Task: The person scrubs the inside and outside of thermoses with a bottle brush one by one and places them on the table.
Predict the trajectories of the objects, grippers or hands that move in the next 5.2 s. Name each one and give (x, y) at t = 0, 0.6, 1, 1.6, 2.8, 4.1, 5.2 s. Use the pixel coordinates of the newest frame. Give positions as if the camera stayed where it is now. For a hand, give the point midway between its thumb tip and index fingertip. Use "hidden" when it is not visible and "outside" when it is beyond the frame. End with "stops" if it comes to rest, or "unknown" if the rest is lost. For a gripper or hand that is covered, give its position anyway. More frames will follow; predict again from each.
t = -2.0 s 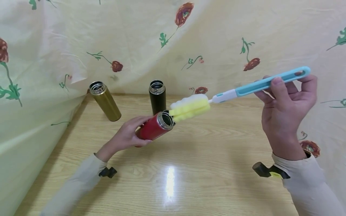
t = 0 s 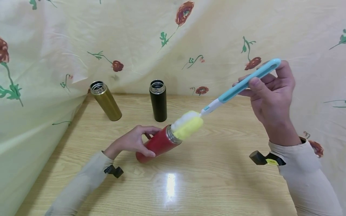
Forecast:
red thermos: (158, 144) (161, 140) (160, 141) (161, 142) (163, 142) (167, 137) (161, 138)
sponge bottle brush with blue handle: (219, 101) (217, 101) (213, 103) (207, 105) (201, 111) (186, 122) (191, 118)
left hand: (165, 143) (167, 139) (167, 140) (168, 139) (170, 140) (173, 135) (168, 136)
right hand: (262, 75) (258, 78) (253, 81) (243, 84) (233, 92) (208, 109) (219, 103)

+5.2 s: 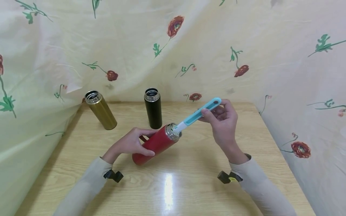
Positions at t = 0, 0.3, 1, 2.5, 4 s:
sponge bottle brush with blue handle: (185, 123) (184, 123) (181, 126) (178, 127) (176, 128)
right hand: (211, 108) (212, 108) (207, 109) (201, 111) (197, 115)

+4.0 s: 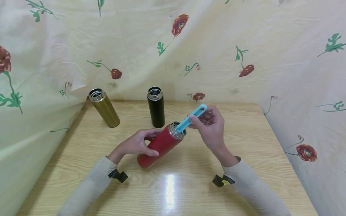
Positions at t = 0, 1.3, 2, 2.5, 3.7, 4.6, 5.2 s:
red thermos: (161, 145) (158, 148) (159, 149) (159, 147) (157, 146) (155, 153) (158, 144)
sponge bottle brush with blue handle: (178, 128) (185, 124) (181, 128) (176, 130) (179, 129) stops
left hand: (168, 142) (165, 146) (166, 147) (166, 145) (164, 144) (162, 151) (165, 143)
right hand: (200, 116) (211, 107) (204, 113) (196, 118) (204, 115) (210, 112) (208, 113)

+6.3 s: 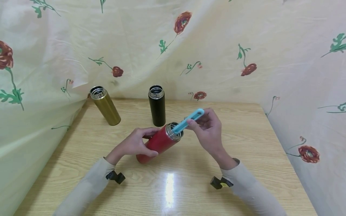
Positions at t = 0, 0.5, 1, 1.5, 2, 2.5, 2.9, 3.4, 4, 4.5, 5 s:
red thermos: (159, 142) (158, 146) (156, 147) (155, 146) (153, 147) (152, 147) (152, 146) (152, 142) (151, 140) (151, 139) (148, 140)
sponge bottle brush with blue handle: (176, 129) (177, 130) (181, 127) (185, 124) (187, 122) (191, 122) (194, 120) (196, 118) (201, 116) (204, 115) (216, 110)
left hand: (166, 142) (164, 144) (163, 145) (162, 145) (161, 145) (160, 146) (159, 145) (159, 142) (158, 140) (158, 140) (155, 140)
right hand: (197, 118) (202, 116) (208, 112) (212, 108) (215, 107) (221, 105) (225, 104) (230, 103) (237, 102) (242, 101) (260, 95)

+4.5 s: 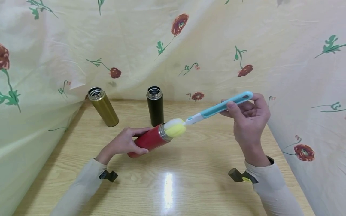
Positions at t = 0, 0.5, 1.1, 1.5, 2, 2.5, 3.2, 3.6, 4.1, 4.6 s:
red thermos: (150, 140) (147, 140) (143, 138) (148, 139) (152, 139) (156, 140) (155, 137) (154, 136) stops
sponge bottle brush with blue handle: (202, 115) (213, 110) (231, 103) (227, 101) (218, 100) (206, 99) (197, 112) (198, 125) (196, 146) (197, 150)
left hand: (156, 140) (153, 140) (147, 136) (152, 136) (157, 133) (157, 134) (155, 130) (154, 131) (156, 129) (159, 129)
right hand: (239, 101) (256, 95) (278, 91) (272, 89) (260, 89) (245, 92) (232, 102) (231, 113) (228, 131) (229, 133)

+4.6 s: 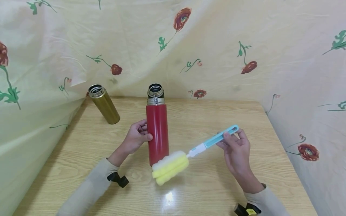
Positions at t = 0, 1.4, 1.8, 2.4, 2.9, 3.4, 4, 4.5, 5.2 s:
sponge bottle brush with blue handle: (199, 149) (200, 104) (199, 100) (201, 115) (201, 133) (197, 150) (198, 147) (200, 145) (201, 145)
left hand: (160, 128) (160, 132) (160, 133) (160, 129) (159, 128) (162, 127) (164, 128) (165, 127) (167, 128)
right hand: (232, 132) (235, 98) (234, 95) (236, 108) (234, 120) (227, 133) (228, 131) (230, 129) (231, 129)

